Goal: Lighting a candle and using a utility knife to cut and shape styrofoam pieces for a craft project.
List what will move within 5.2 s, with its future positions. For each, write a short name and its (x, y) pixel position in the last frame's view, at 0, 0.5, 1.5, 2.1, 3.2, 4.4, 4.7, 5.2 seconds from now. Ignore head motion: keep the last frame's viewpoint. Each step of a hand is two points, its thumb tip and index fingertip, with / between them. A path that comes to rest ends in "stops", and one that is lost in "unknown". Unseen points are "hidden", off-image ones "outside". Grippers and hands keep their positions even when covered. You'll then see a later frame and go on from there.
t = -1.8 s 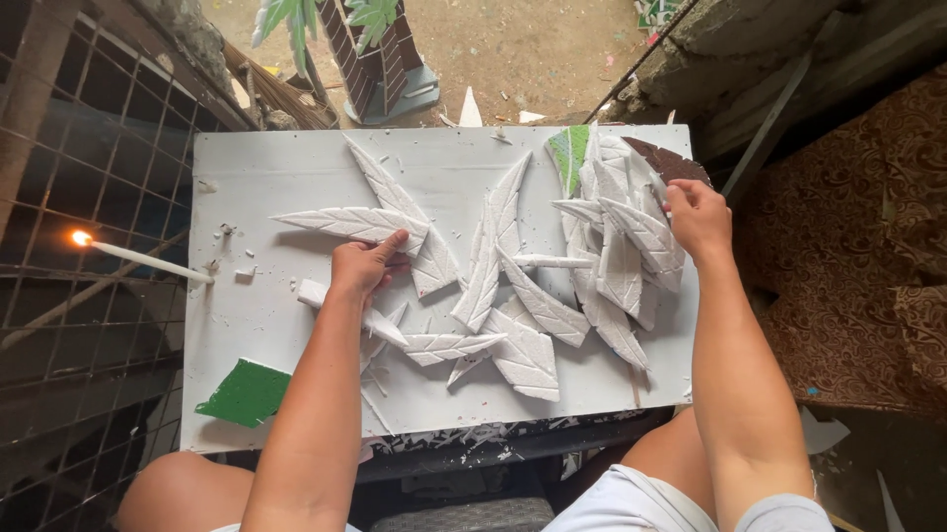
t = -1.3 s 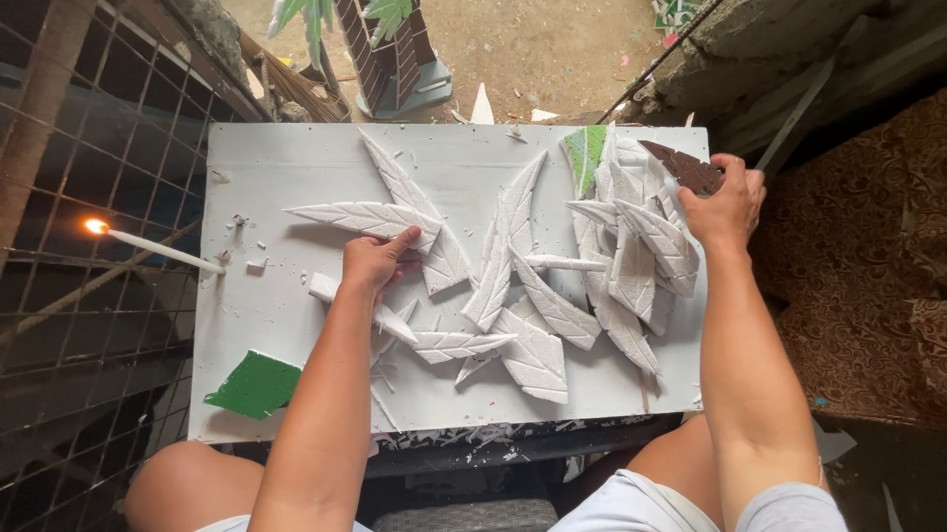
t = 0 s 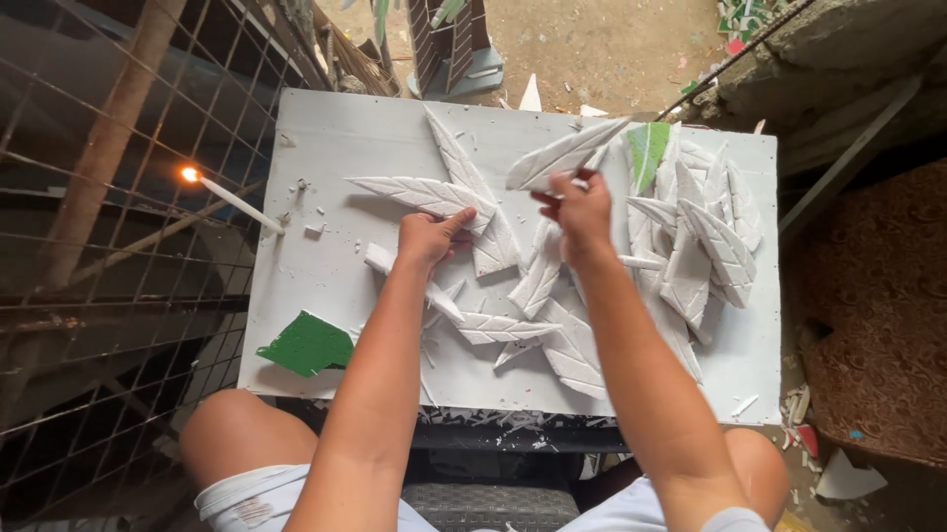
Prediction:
brown-backed white foam leaf: (562, 155) (533, 174) (521, 201) (525, 203) (522, 205) (522, 208) (518, 209) (516, 213)
right hand: (552, 178)/(568, 170) (528, 196)/(589, 157) (526, 222)/(514, 191) (494, 242)/(512, 198) (491, 243)/(510, 202) (488, 240)/(499, 200) stops

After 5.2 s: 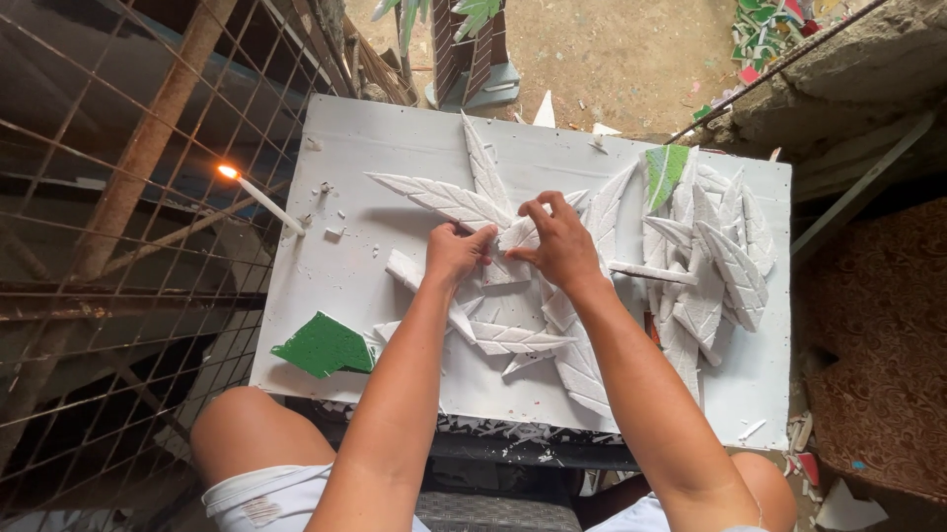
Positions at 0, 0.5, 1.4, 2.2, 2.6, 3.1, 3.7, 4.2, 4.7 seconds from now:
left hand: (499, 229)/(481, 236) (499, 230)/(480, 237) (490, 231)/(480, 242) (488, 234)/(483, 243) (488, 232)/(481, 243) (486, 237)/(480, 258) (500, 232)/(480, 249) (494, 235)/(474, 230) (502, 265)/(506, 238)
right hand: (510, 254)/(523, 214) (525, 248)/(524, 236) (513, 258)/(518, 240) (501, 275)/(517, 232) (502, 274)/(517, 233) (504, 271)/(517, 234) (521, 247)/(515, 240) (540, 260)/(512, 241) (547, 260)/(511, 239)

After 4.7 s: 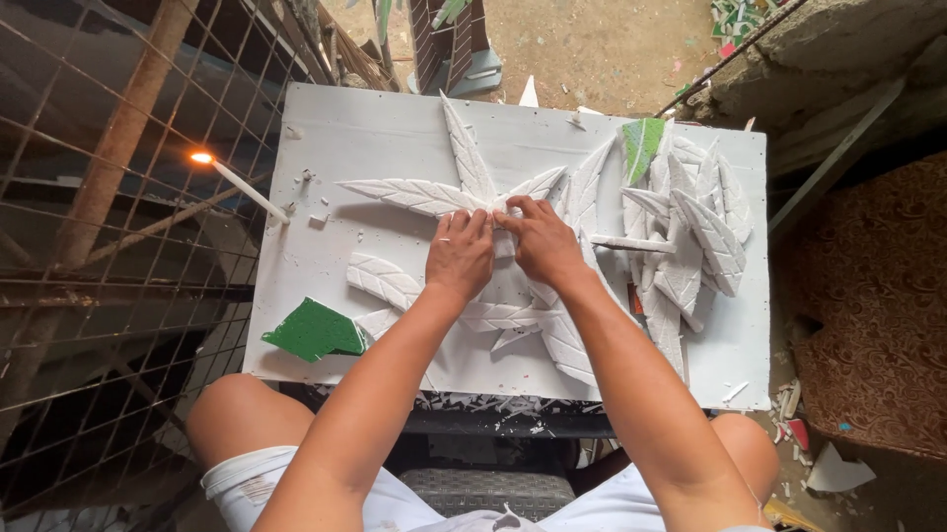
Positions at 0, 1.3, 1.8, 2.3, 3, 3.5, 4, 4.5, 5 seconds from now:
slim curved white foam leaf: hidden (558, 265) (632, 286) (565, 310) (542, 323) stops
curved white foam leaf: (604, 291) (604, 291) (604, 291) (596, 283) (643, 223) (548, 235) (545, 246) stops
left hand: (486, 245)/(488, 219) (477, 262)/(482, 218) (466, 259)/(482, 219) (466, 253)/(481, 217) (476, 258)/(480, 216) (479, 257)/(480, 215) (481, 262)/(481, 217) (500, 257)/(482, 215) (501, 257)/(483, 216)
right hand: (528, 237)/(493, 218) (574, 281)/(550, 257) (636, 313)/(639, 279) (591, 307)/(593, 282) (605, 235)/(659, 189) (576, 229)/(598, 233) (567, 247)/(589, 257) (588, 257)/(606, 268) (557, 270)/(562, 261)

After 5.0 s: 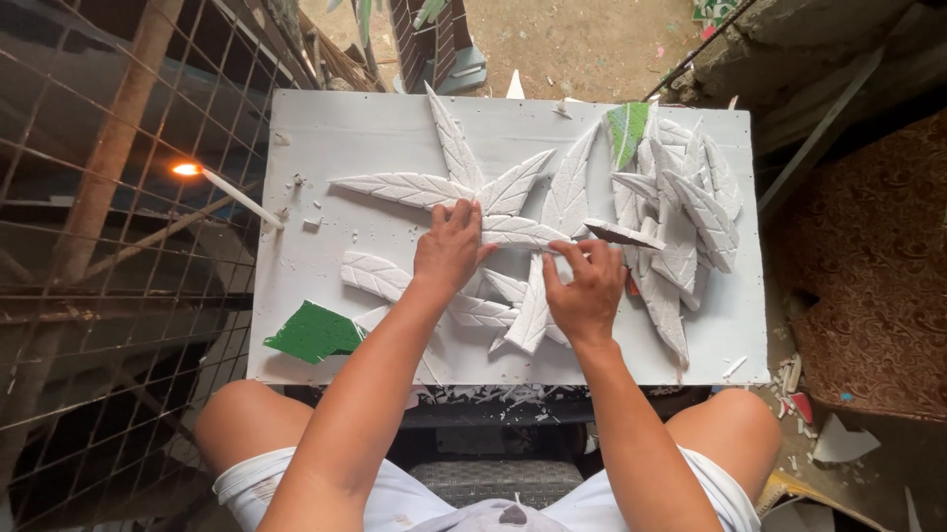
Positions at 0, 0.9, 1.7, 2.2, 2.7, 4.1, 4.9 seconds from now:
long white foam leaf: (405, 188) (405, 189) (405, 189) (402, 187) (404, 188) (406, 159) (409, 165)
curved white foam leaf: (533, 232) (529, 247) (529, 247) (529, 247) (521, 243) (583, 227) (586, 237)
small dark-backed white foam leaf: (624, 235) (609, 273) (612, 269) (594, 257) (608, 262) hidden hidden
left hand: (494, 248)/(474, 209) (488, 249)/(473, 208) (483, 248)/(473, 208) (482, 246)/(473, 207) (462, 241)/(471, 206) (448, 236)/(465, 201) (433, 302)/(436, 271)
right hand: (550, 257)/(554, 247) (618, 308)/(608, 268) (613, 318)/(602, 279) (582, 290)/(580, 263) (531, 264)/(530, 251) (555, 268)/(565, 240) (516, 367)/(499, 286)

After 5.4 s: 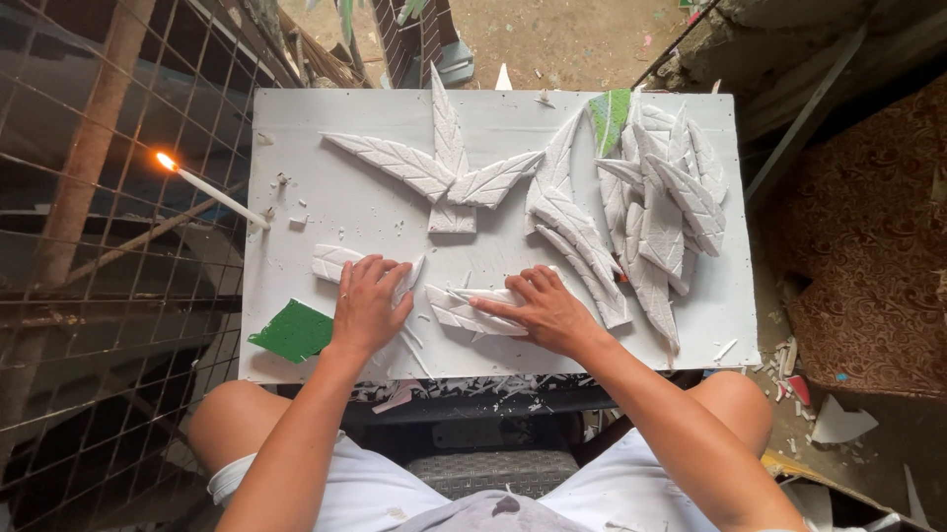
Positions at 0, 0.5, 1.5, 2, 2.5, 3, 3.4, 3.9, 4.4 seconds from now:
brown-backed white foam leaf: (493, 180) (493, 180) (493, 180) (493, 180) (493, 180) (493, 180) (514, 173) (496, 277) (490, 272)
blue utility knife: hidden hidden hidden hidden (657, 286) (650, 282) (663, 297) (698, 334) (586, 285)
slim curved white foam leaf: (506, 303) (505, 299) (582, 236) (597, 253) hidden hidden hidden hidden hidden
wide white foam leaf: (525, 313) (517, 305) (585, 256) (589, 266) stops
narrow white foam leaf: (473, 315) (463, 308) (557, 206) stops
left hand: (408, 296)/(410, 269) (408, 293)/(407, 261) (406, 293)/(408, 267) (503, 339)/(510, 311) (514, 343)/(517, 313) (508, 213)/(504, 179) (505, 204)/(508, 165) (485, 303)/(496, 271) (468, 295)/(487, 262)
right hand: (509, 332)/(477, 301) (496, 331)/(465, 321) (537, 273)/(573, 215) (642, 322)/(676, 249) (697, 302)/(721, 243) (639, 307)/(653, 300) (662, 331)/(675, 302) (726, 373)/(713, 337) (557, 330)/(557, 300)

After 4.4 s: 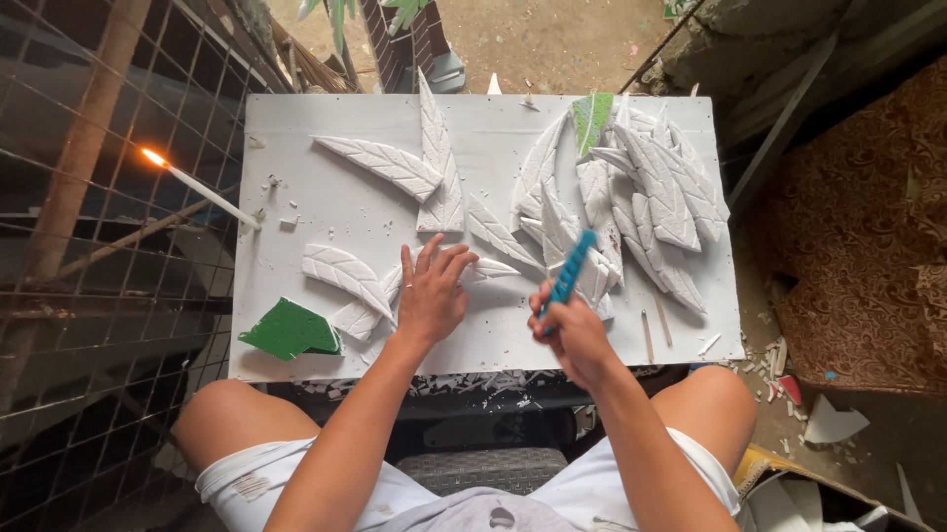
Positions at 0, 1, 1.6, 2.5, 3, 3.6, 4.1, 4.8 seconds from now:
brown-backed white foam leaf: (476, 269) (489, 298) (486, 291) (459, 282) stops
blue utility knife: (568, 278) (588, 193) (532, 298) (504, 304) (500, 299) (499, 299) (533, 363) (498, 296)
left hand: (456, 292)/(474, 259) (457, 306)/(456, 278) (480, 309)/(481, 281) (477, 299)/(476, 275) stops
right hand: (541, 323)/(542, 294) (556, 217)/(612, 228) (538, 311)/(536, 312) (513, 333)/(510, 298) (511, 329)/(509, 295) (512, 329)/(508, 297) (546, 397)/(542, 358) (511, 328)/(507, 290)

